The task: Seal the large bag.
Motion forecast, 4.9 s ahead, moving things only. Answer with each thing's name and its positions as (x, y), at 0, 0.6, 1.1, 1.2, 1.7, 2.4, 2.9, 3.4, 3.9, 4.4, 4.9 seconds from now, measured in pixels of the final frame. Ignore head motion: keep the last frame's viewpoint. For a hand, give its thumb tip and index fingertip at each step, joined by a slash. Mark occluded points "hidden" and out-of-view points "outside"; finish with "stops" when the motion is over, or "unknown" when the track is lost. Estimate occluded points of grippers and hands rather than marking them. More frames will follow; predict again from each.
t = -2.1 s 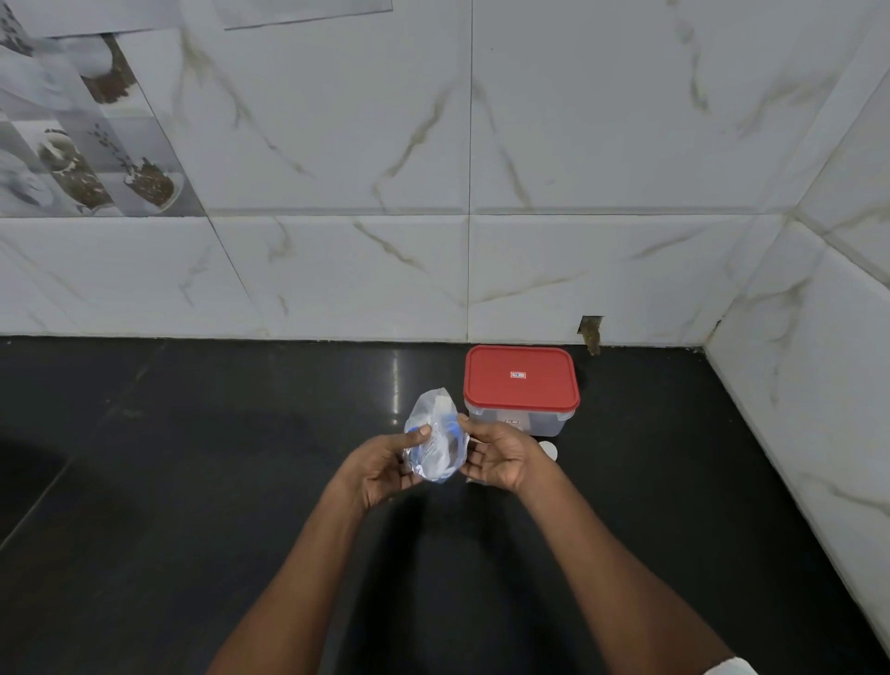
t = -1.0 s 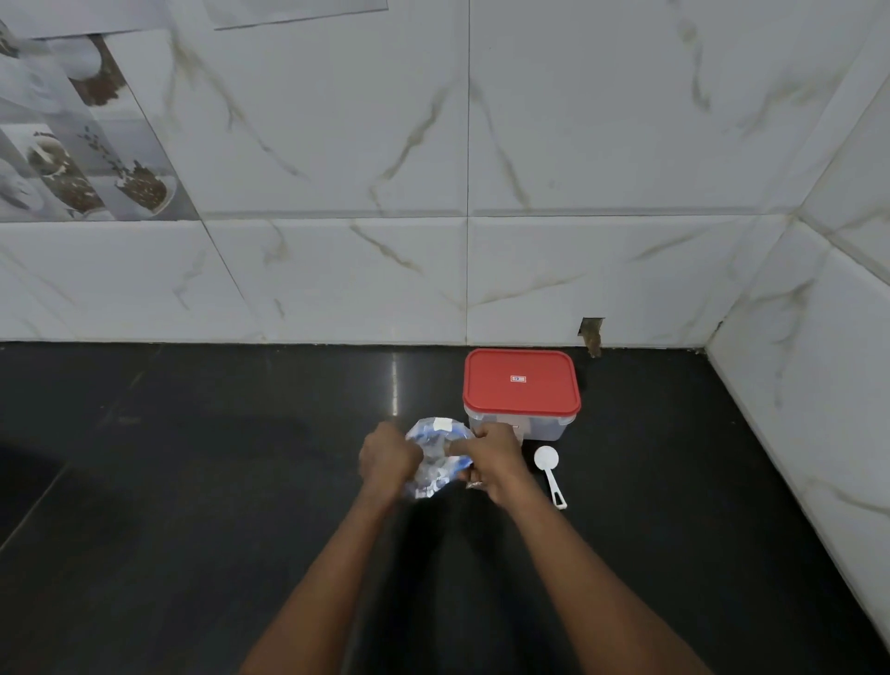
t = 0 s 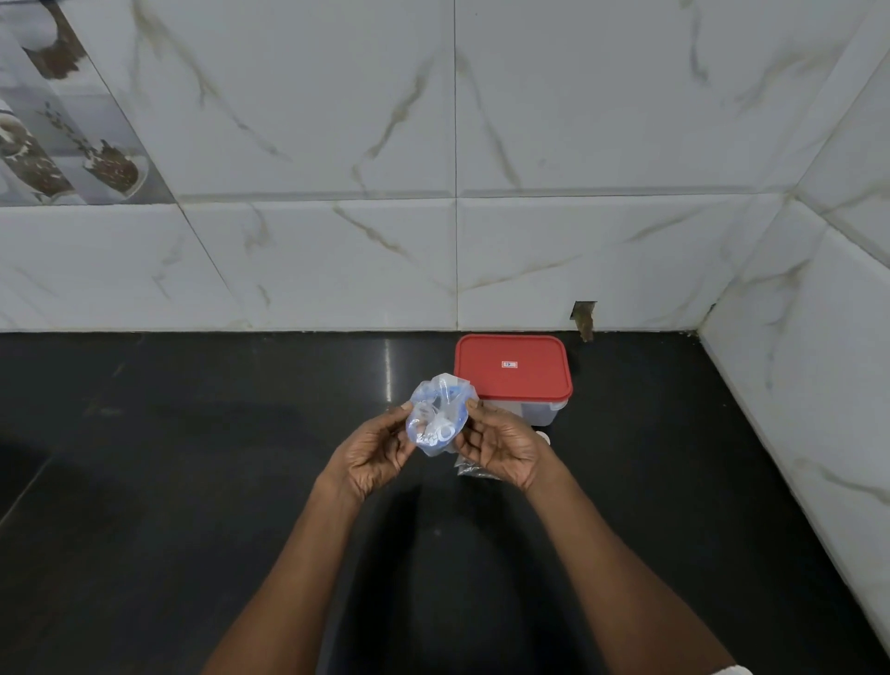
large clear zip bag with blue seal: (439, 413) (436, 422) (437, 450) (437, 448) (442, 445) (427, 428) (431, 439) (435, 447) (425, 445) (435, 412) (448, 415)
left hand: (418, 413)/(428, 412) (388, 435)/(395, 428) (427, 432)/(424, 440) (428, 436)/(425, 438) (399, 418)/(409, 405) (402, 437)/(411, 426) (426, 430)/(414, 435) (420, 436)/(416, 420) (412, 411)/(431, 403) (416, 355)/(418, 368) (449, 338)/(445, 334)
right hand: (462, 408)/(452, 405) (487, 422)/(478, 409) (461, 431)/(461, 433) (460, 427)/(462, 429) (463, 424)/(473, 412) (451, 428)/(448, 427) (438, 430)/(439, 422) (456, 435)/(450, 424) (449, 417)/(443, 387) (475, 408)/(485, 379) (481, 403)/(481, 399)

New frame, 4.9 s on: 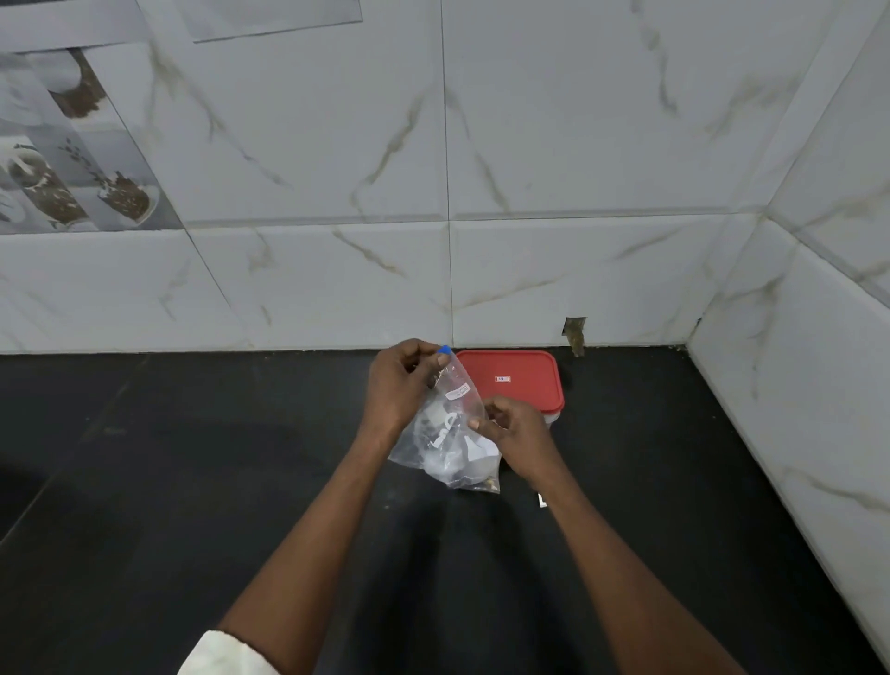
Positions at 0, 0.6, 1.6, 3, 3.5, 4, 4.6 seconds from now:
large clear zip bag with blue seal: (442, 427) (462, 391) (457, 383) (447, 390) (436, 395) (440, 400) (431, 398)
left hand: (442, 352)/(439, 349) (423, 385)/(427, 394) (400, 364)/(408, 372) (383, 361)/(397, 356) (411, 367)/(415, 358) (421, 370)/(422, 362) (405, 375)/(406, 366)
right hand: (474, 416)/(474, 412) (514, 393)/(506, 399) (514, 419)/(508, 424) (497, 408)/(516, 381) (493, 419)/(512, 376) (527, 403)/(524, 409) (522, 401)/(517, 399)

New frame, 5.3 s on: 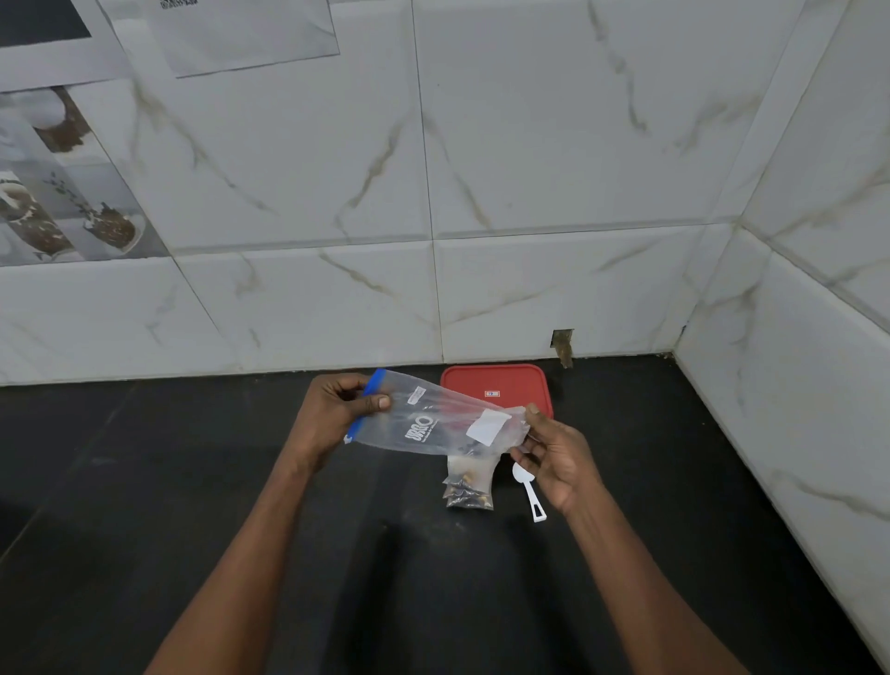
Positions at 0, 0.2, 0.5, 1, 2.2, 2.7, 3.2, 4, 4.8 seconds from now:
large clear zip bag with blue seal: (428, 419) (425, 417) (428, 411) (449, 409) (475, 408) (467, 438) (464, 445) (458, 469) (453, 443)
left hand: (390, 402)/(391, 391) (385, 384)/(390, 379) (395, 364)/(403, 362) (439, 356)/(446, 344) (434, 463)/(435, 428) (417, 424)/(426, 420) (411, 405)/(418, 402) (425, 409)/(431, 410) (397, 394)/(408, 397)
right hand: (521, 409)/(518, 417) (524, 402)/(510, 415) (501, 432)/(509, 408) (480, 443)/(475, 422) (507, 468)/(504, 413) (514, 425)/(513, 415) (508, 399)/(506, 400) (425, 402)/(422, 400) (511, 395)/(515, 374)

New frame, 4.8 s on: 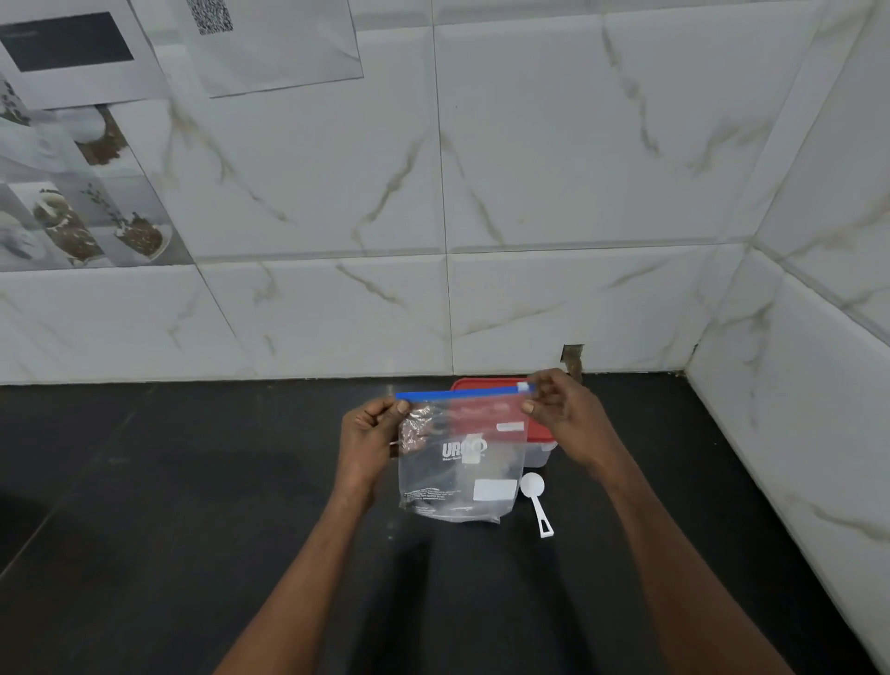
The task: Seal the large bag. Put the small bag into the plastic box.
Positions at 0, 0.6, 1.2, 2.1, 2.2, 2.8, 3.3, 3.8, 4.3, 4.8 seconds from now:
large clear zip bag with blue seal: (462, 454) (415, 425) (385, 423) (406, 421) (408, 418) (412, 420) (414, 424) (403, 420) stops
left hand: (408, 404)/(418, 407) (371, 410)/(367, 399) (346, 410)/(339, 381) (419, 439)/(406, 420) (418, 424)/(400, 406) (431, 425)/(401, 392) (430, 423)/(412, 398) (412, 410)/(413, 400) (447, 410)/(452, 430) (447, 419)/(443, 419)
right hand: (520, 407)/(524, 387) (463, 456)/(462, 448) (422, 462)/(419, 464) (439, 462)/(435, 463) (441, 460)/(440, 463) (402, 492)/(420, 474) (399, 529)/(419, 496) (434, 490)/(429, 457) (560, 410)/(556, 425) (564, 414)/(568, 409)

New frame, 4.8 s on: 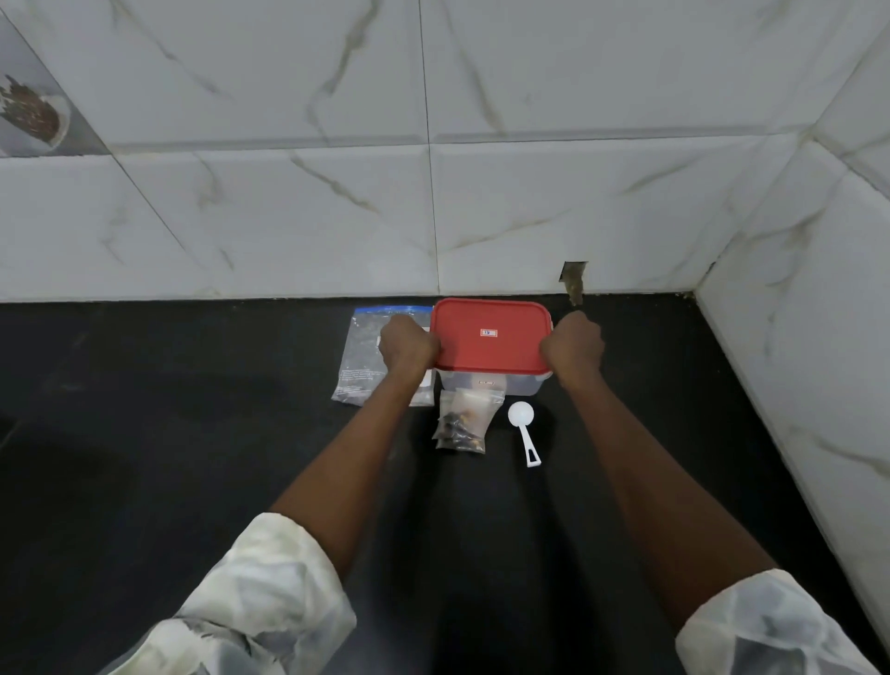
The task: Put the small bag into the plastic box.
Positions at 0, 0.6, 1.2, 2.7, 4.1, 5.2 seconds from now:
red plastic box lid: (491, 335) (479, 333) (354, 450) (373, 430) stops
small clear bag with dark contents: (466, 419) (466, 419) (466, 419) (464, 419) (513, 355) (509, 357)
left hand: (430, 346)/(425, 346) (411, 352)/(405, 347) (302, 455)/(303, 444) (448, 424)/(448, 421) (500, 364)/(498, 354) (462, 428)/(443, 419)
right hand: (562, 341)/(566, 335) (549, 316)/(540, 307) (407, 462)/(411, 452) (514, 410)/(507, 404) (543, 365)/(543, 378) (544, 363)/(548, 386)

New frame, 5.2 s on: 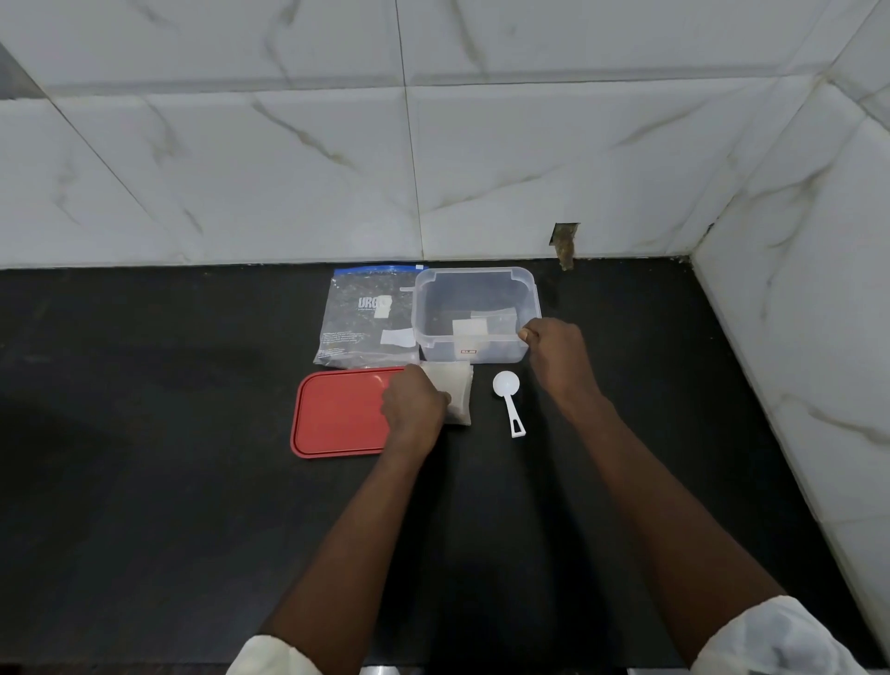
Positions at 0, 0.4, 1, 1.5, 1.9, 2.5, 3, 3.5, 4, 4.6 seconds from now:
small clear bag with pale contents: (449, 391) (464, 358) (503, 319) (505, 319) (491, 317) stops
small clear bag with orange and brown bits: hidden (452, 398) (452, 398) (452, 398) (452, 398) (441, 393) (432, 379) (452, 316) stops
left hand: (445, 399)/(426, 390) (451, 374)/(437, 365) (501, 330)/(476, 315) (491, 330)/(497, 313) (448, 291)/(449, 281) (412, 318)/(406, 316) stops
right hand: (530, 331)/(534, 355) (532, 333)/(536, 355) (528, 331)/(531, 346) (529, 329)/(530, 341) (530, 331)/(532, 327) (453, 390)/(469, 411) (459, 370)/(459, 372) (470, 319)/(478, 305) (458, 319)/(462, 300) (452, 345)/(459, 355)

